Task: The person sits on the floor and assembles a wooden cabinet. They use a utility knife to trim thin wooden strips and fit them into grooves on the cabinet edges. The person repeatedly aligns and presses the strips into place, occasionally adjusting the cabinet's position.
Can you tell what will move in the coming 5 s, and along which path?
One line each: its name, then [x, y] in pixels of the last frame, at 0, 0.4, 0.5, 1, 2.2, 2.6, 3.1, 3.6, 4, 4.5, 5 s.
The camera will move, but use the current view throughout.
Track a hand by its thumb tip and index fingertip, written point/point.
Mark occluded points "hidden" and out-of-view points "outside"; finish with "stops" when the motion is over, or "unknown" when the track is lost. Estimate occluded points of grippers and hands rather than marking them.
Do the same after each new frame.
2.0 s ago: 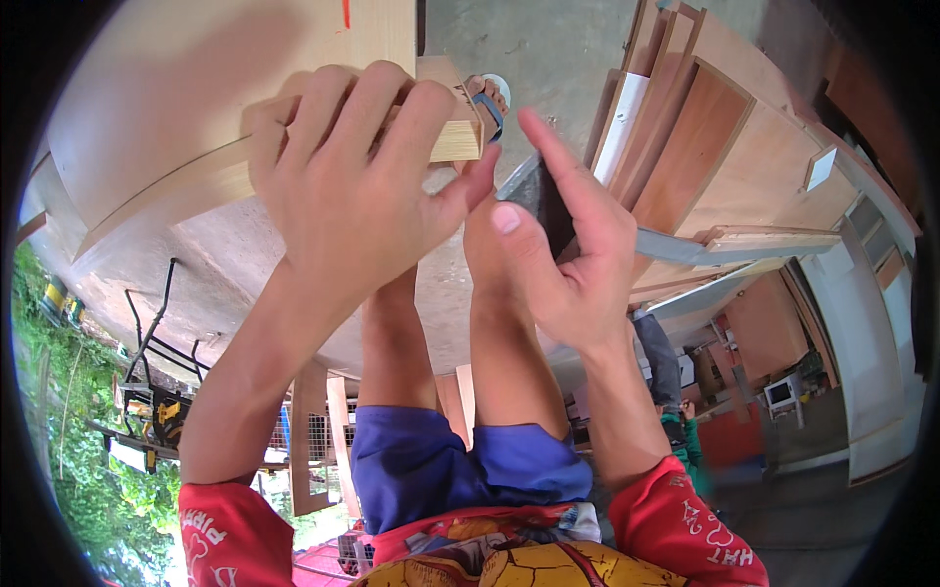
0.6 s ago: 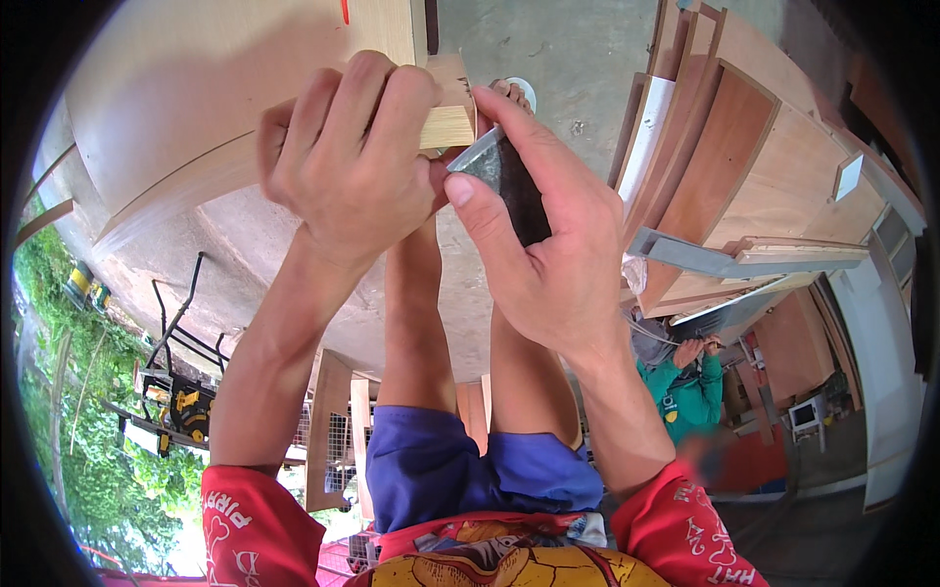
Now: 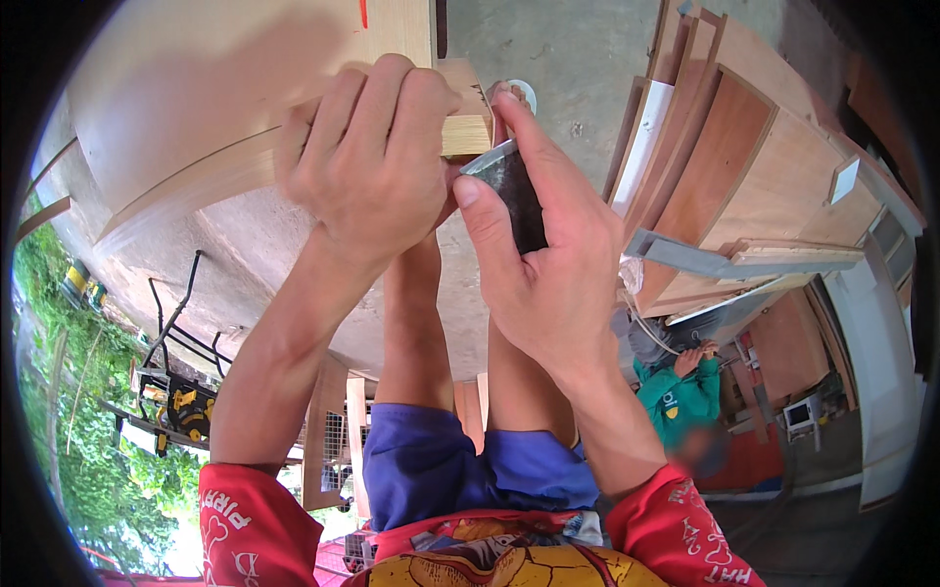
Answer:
dark flat metal plane blade: [510, 191] [511, 191] [513, 190] [520, 189] [534, 185] stops
left hand: [451, 115]/[434, 106] [453, 119]/[432, 110] [458, 120]/[435, 107] [469, 130]/[437, 102] [469, 123]/[442, 114] [471, 126]/[444, 121] [468, 129]/[445, 122] [462, 119]/[441, 110] [458, 118]/[436, 113] [455, 116]/[438, 116] [453, 180]/[447, 118]
right hand: [469, 186]/[509, 105] [469, 182]/[511, 107] [476, 179]/[511, 107] [468, 187]/[514, 118] [487, 183]/[511, 102] [493, 184]/[509, 99] [492, 185]/[502, 97] [480, 192]/[519, 95] [489, 190]/[505, 90] [495, 201]/[500, 96] [497, 203]/[520, 103]

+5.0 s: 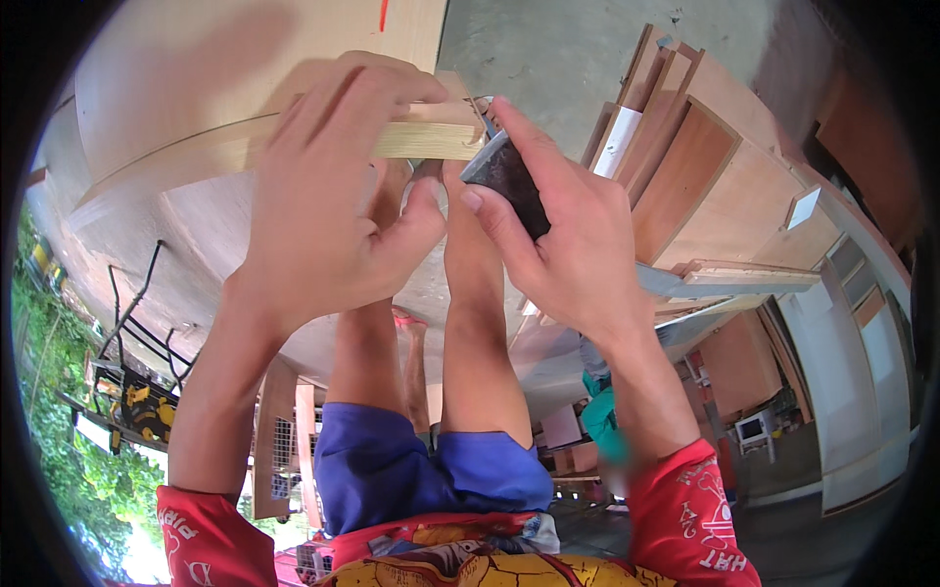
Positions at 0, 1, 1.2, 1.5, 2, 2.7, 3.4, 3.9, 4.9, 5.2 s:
dark flat metal plane blade: [507, 179] [493, 183] [487, 182] [488, 180] [490, 174] [477, 165] [507, 170] [502, 161] [489, 132] hidden
left hand: [433, 171]/[438, 113] [436, 137]/[440, 124] [434, 139]/[442, 126] [434, 138]/[442, 124] [460, 160]/[443, 99] [442, 150]/[430, 91] [442, 140]/[439, 128] [451, 138]/[448, 126] [424, 433]/[410, 429] [374, 508]/[371, 496]
right hand: [469, 198]/[501, 111] [468, 192]/[495, 117] [466, 192]/[488, 118] [467, 192]/[480, 115] [470, 190]/[476, 116] [463, 183]/[461, 112] [484, 180]/[497, 139] [476, 163]/[491, 113] [472, 117]/[491, 123] unknown

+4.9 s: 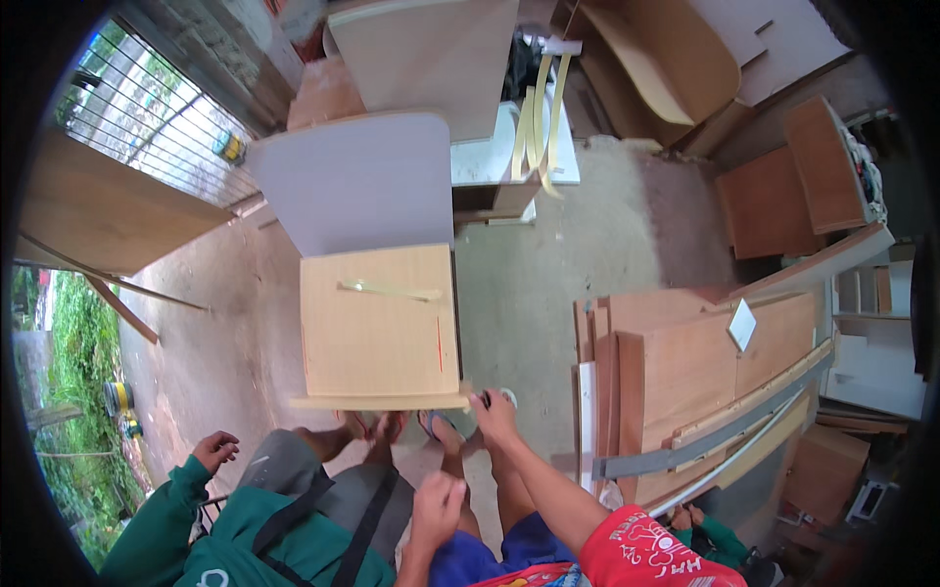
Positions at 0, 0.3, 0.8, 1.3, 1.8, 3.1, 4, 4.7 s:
dark flat metal plane blade: [482, 399] [540, 298] [543, 10] [544, 27] [579, 97] [662, 222] [585, 265] [551, 320]
long thin metal file: hidden hidden hidden [520, 39] [503, 72] outside hidden hidden
left hand: [459, 486]/[454, 495] [434, 550]/[433, 554] [422, 523]/[436, 532] [466, 367]/[443, 372] [504, 81]/[498, 101] outside [525, 297]/[503, 291] [539, 315]/[520, 289]
right hand: [472, 393]/[483, 396] [524, 284]/[517, 299] [515, 1]/[506, 21] [512, 28]/[511, 40] [551, 95]/[564, 120] [647, 216]/[657, 231] [572, 257]/[568, 268] [541, 311]/[530, 312]

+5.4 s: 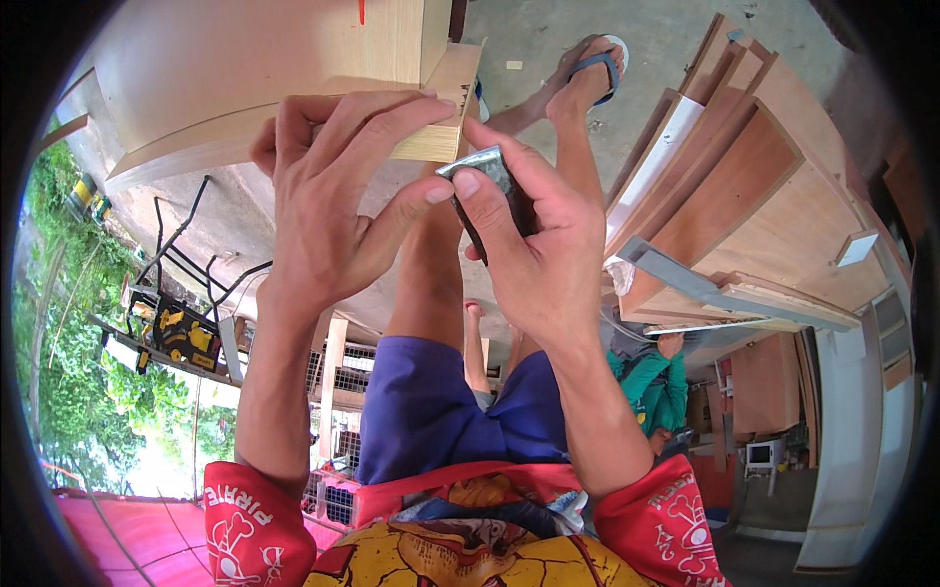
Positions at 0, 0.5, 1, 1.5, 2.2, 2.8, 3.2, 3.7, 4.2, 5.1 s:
left hand: [449, 184]/[439, 111] [444, 182]/[436, 115] [449, 197]/[434, 116] [448, 198]/[435, 120] [447, 206]/[429, 124] [445, 206]/[429, 125] [440, 203]/[426, 127] [438, 207]/[424, 126] [441, 212]/[423, 130] [445, 222]/[425, 135]
right hand: [454, 176]/[466, 127] [449, 174]/[463, 128] [450, 189]/[462, 135] [452, 197]/[465, 148] [455, 201]/[466, 149] [452, 200]/[465, 152] [447, 197]/[464, 157] [449, 203]/[467, 161] stops

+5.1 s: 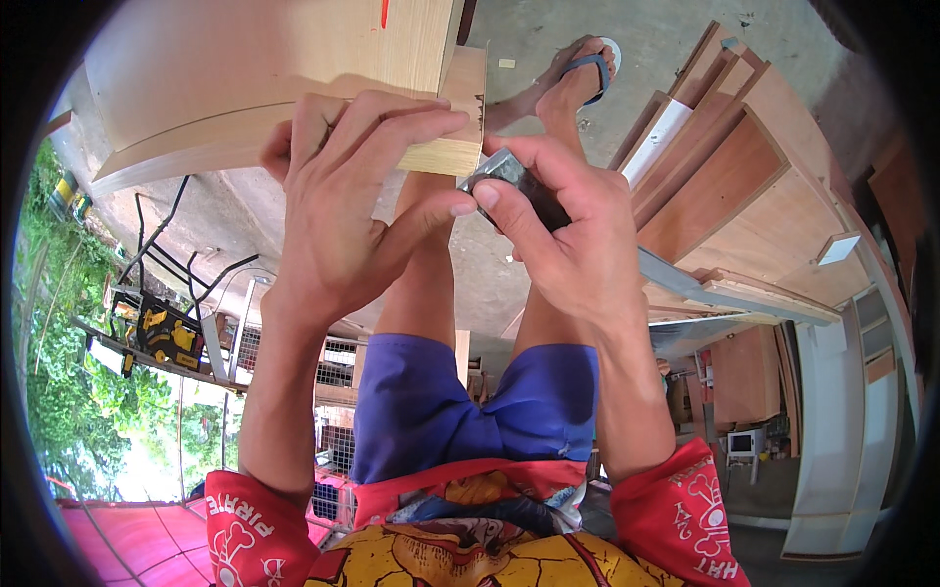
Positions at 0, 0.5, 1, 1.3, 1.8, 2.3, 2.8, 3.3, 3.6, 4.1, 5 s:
dark flat metal plane blade: [519, 186] [517, 180] [519, 189] [518, 189] [521, 190] [521, 191] [512, 184] [517, 191] [510, 186] [510, 186] [504, 171]
left hand: [472, 210]/[455, 122] [467, 195]/[456, 122] [467, 203]/[458, 121] [465, 205]/[458, 121] [471, 206]/[461, 126] [471, 203]/[461, 127] [461, 199]/[452, 129] [463, 204]/[456, 125] [461, 201]/[449, 130] [455, 199]/[446, 128] [451, 189]/[441, 126]
right hand: [479, 191]/[490, 156] [478, 184]/[490, 157] [477, 195]/[492, 161] [475, 194]/[493, 164] [480, 199]/[494, 165] [479, 196]/[495, 170] [469, 191]/[490, 166] [474, 197]/[493, 170] [473, 187]/[484, 168] [469, 186]/[486, 171] [465, 172]/[482, 153]

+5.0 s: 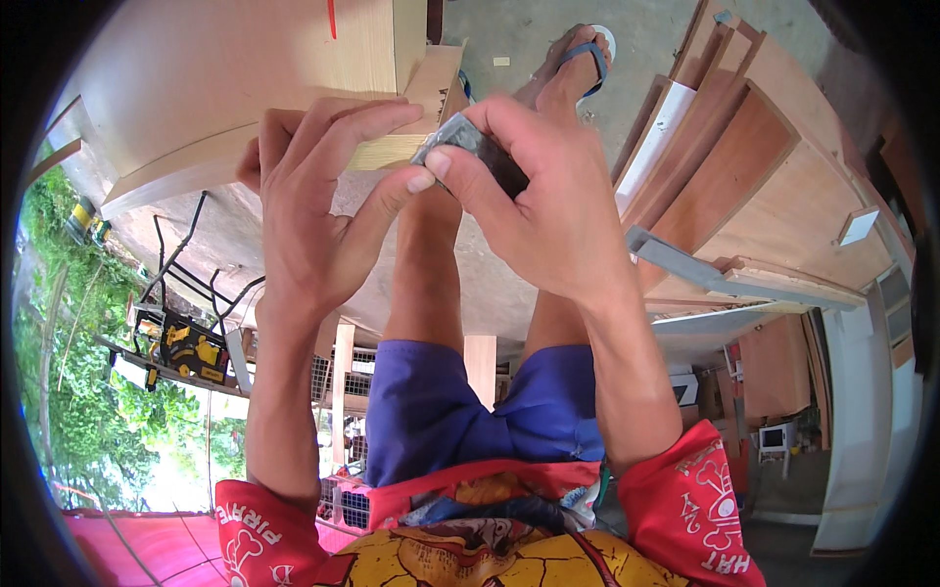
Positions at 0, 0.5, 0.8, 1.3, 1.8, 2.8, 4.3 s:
dark flat metal plane blade: [477, 151] [479, 139] [576, 131] [517, 167] [489, 165] [559, 237] [503, 87]
left hand: [429, 177]/[412, 116] [435, 173]/[417, 116] [436, 150]/[416, 123] [404, 134]/[390, 117] [337, 181]/[331, 94] [459, 107]/[438, 113] [489, 129]/[445, 121]
right hand: [436, 156]/[454, 137] [448, 136]/[461, 124] [569, 96]/[559, 102] [498, 162]/[504, 151] [474, 158]/[479, 147] [550, 234]/[543, 218] [495, 58]/[473, 71]

